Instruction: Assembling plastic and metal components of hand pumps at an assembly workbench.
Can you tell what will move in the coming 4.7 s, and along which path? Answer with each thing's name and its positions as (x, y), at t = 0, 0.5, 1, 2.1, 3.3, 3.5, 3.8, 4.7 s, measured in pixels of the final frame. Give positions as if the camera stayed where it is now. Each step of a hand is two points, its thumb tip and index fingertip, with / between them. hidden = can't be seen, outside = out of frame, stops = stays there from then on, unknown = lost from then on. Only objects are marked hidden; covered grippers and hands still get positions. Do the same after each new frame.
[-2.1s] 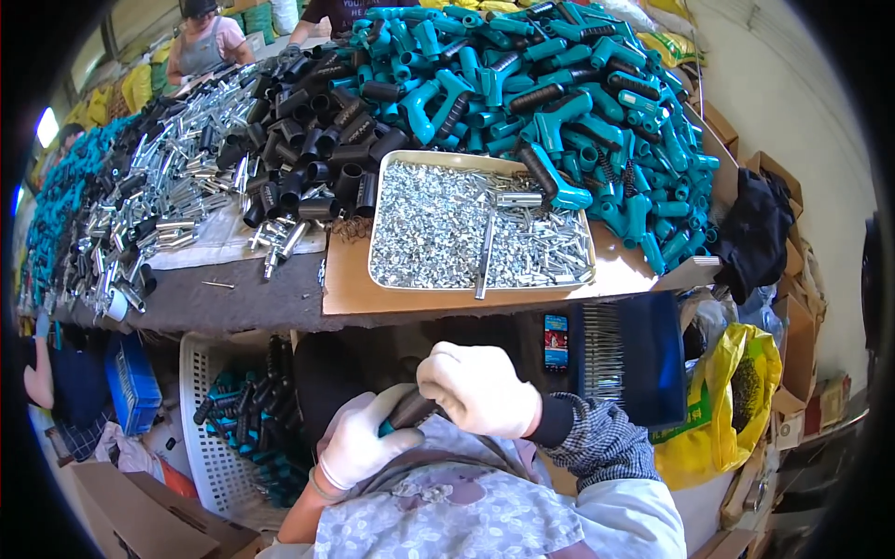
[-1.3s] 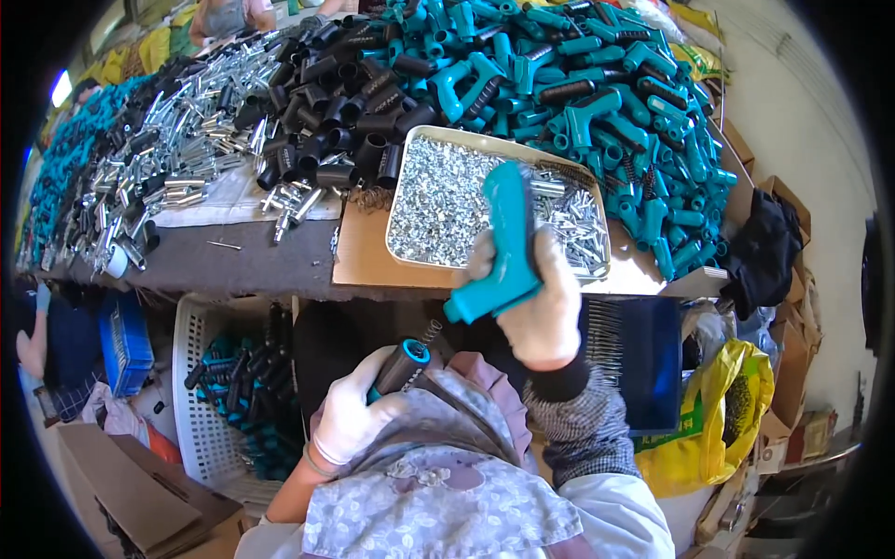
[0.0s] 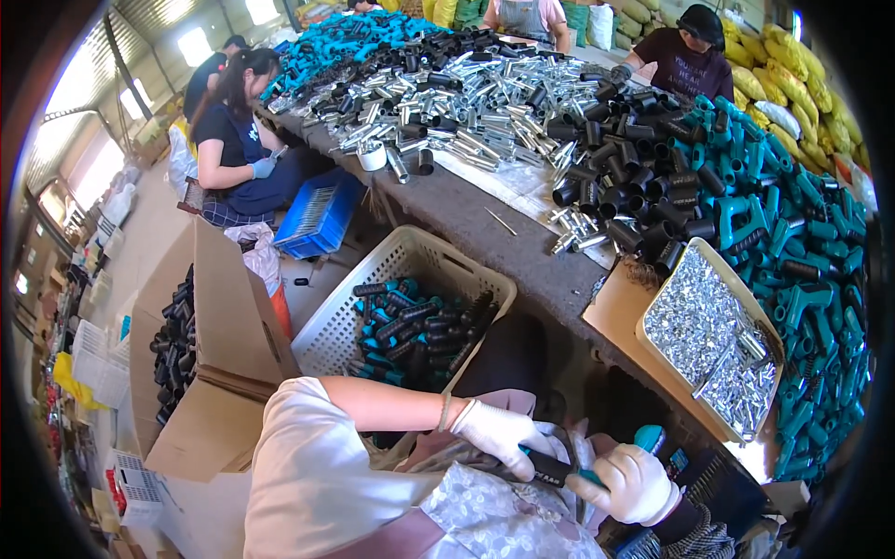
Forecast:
teal pistol-grip pump handle: (620, 461) (602, 484) (605, 449) (557, 432) (573, 437) (571, 406) (583, 422) (617, 423)
black and teal pump barrel with metal tube: (543, 465) (567, 431) (557, 419) (520, 353) (529, 358) (506, 328) (500, 346) (528, 384)
left hand: (522, 480)/(556, 466) (549, 416)/(592, 409) (552, 431)/(576, 408) (525, 310)/(528, 317) (555, 326)/(562, 323) (547, 322)/(550, 312) (539, 350)/(542, 330) (564, 409)/(551, 395)
right hand: (593, 486)/(575, 479) (600, 479)/(586, 442) (591, 460)/(597, 423) (547, 434)/(556, 403) (604, 407)/(580, 397) (604, 413)/(575, 393) (630, 406)/(587, 370) (637, 407)/(601, 375)

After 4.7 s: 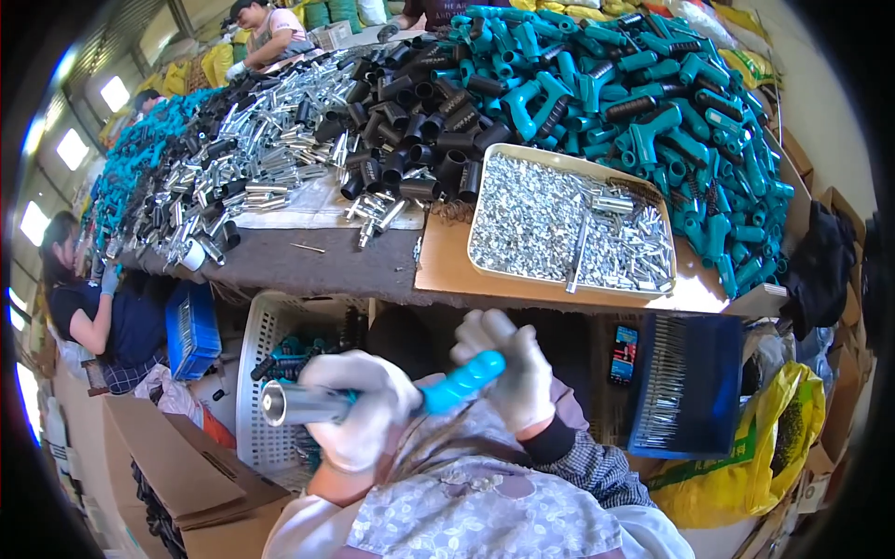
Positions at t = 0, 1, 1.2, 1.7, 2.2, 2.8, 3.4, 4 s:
teal pistol-grip pump handle: (463, 383) (474, 405) (539, 375) (577, 394) (583, 408) (596, 403) (563, 398) hidden
black and teal pump barrel with metal tube: (333, 405) (446, 345) (459, 357) (479, 405) (494, 415) (492, 410) (508, 419) (520, 431)
small metal nozzle fitting: hidden (355, 232) (388, 307) (423, 398) (441, 410) (438, 403) hidden hidden
left hand: (383, 408)/(366, 401) (361, 239)/(355, 231) (382, 309)/(385, 302) (435, 403)/(436, 389) (451, 420)/(452, 403) (451, 411)/(447, 387) (472, 439)/(475, 419) (480, 465)/(502, 448)
right hand: (522, 332)/(470, 324) (439, 379)/(424, 346) (456, 377)/(450, 332) (477, 419)/(468, 391) (490, 432)/(481, 400) (491, 426)/(488, 398) (501, 437)/(494, 419) (528, 450)/(510, 442)

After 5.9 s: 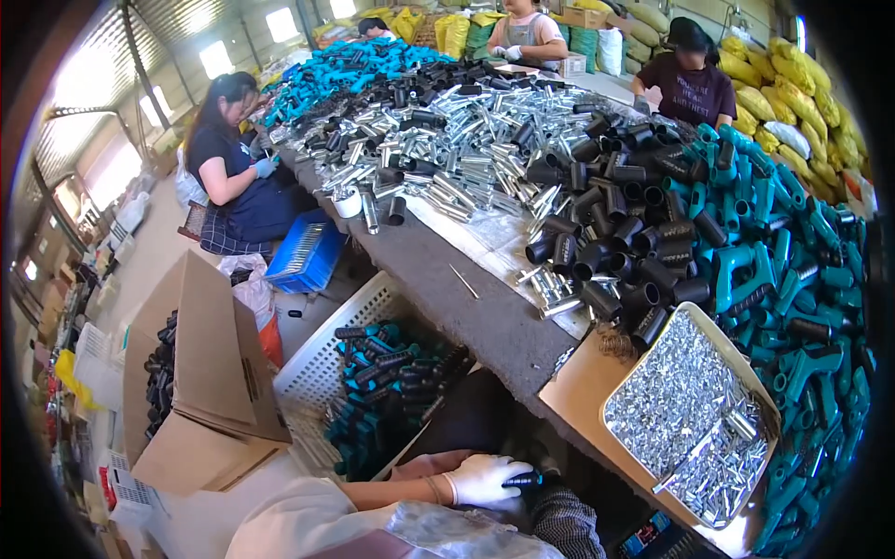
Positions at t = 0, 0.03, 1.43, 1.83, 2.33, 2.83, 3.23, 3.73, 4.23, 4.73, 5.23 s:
black and teal pump barrel with metal tube: (523, 479) (521, 479) hidden hidden hidden hidden hidden hidden hidden hidden (430, 351)
left hand: (516, 493)/(526, 470) (516, 493)/(526, 470) (537, 475)/(536, 466) (536, 475)/(536, 463) (536, 473)/(536, 462) (539, 472)/(536, 462) (538, 472)/(535, 462) (543, 470)/(542, 464) (542, 471)/(540, 463) (534, 469)/(535, 456) (362, 374)/(364, 336)
right hand: (524, 443)/(527, 441) (524, 441)/(526, 439) (552, 437)/(552, 434) (552, 436)/(551, 431) (553, 434)/(551, 429) (554, 433)/(553, 428) (553, 434)/(551, 428) (545, 432)/(544, 427) (550, 433)/(551, 427) (548, 431)/(551, 427) (590, 475)/(581, 465)

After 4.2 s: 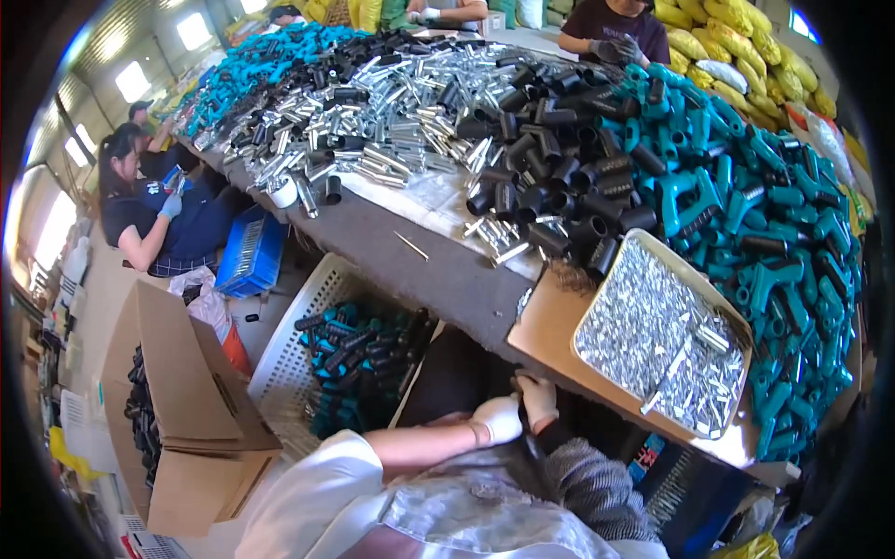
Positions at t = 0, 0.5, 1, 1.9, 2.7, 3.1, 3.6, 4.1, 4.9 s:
white perforated plastic basket of pumps: (344, 356) (344, 356) (344, 356) (350, 371) (346, 372) (340, 380) (344, 382) (351, 367) (344, 343)
left hand: (525, 419)/(521, 412) (516, 418)/(514, 406) (327, 363)/(320, 324) (405, 392)/(403, 381) (413, 424)/(409, 411) (405, 436)/(407, 430) (400, 436)/(403, 428) (389, 439)/(386, 436) (503, 265)/(504, 249)
right hand: (522, 381)/(522, 374) (520, 379)/(522, 374) (572, 412)/(561, 405) (489, 331)/(480, 307) (501, 325)/(493, 275) (514, 307)/(501, 266) (498, 315)/(490, 273) (491, 320)/(492, 282) (512, 313)/(499, 308)

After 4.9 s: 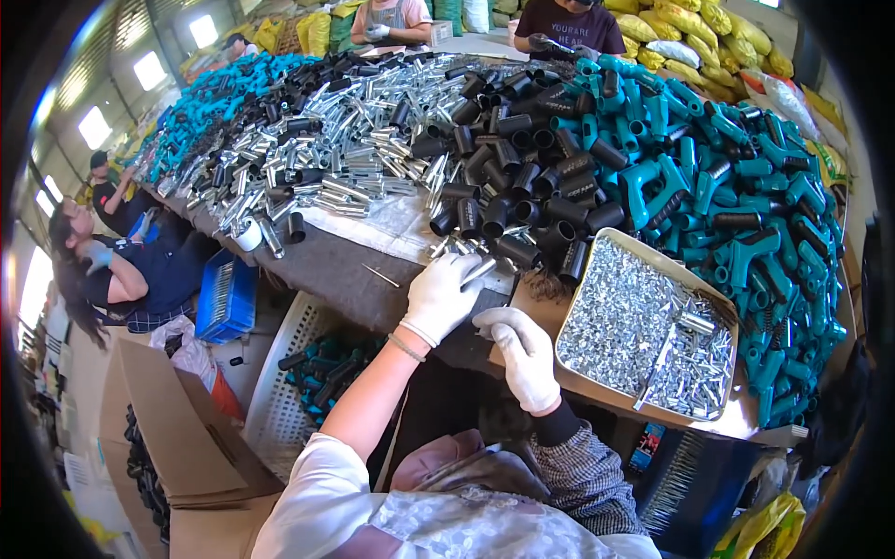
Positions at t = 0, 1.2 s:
left hand: (479, 280)/(478, 263) (321, 213)/(326, 208)
right hand: (494, 329)/(481, 325) (464, 313)/(492, 278)

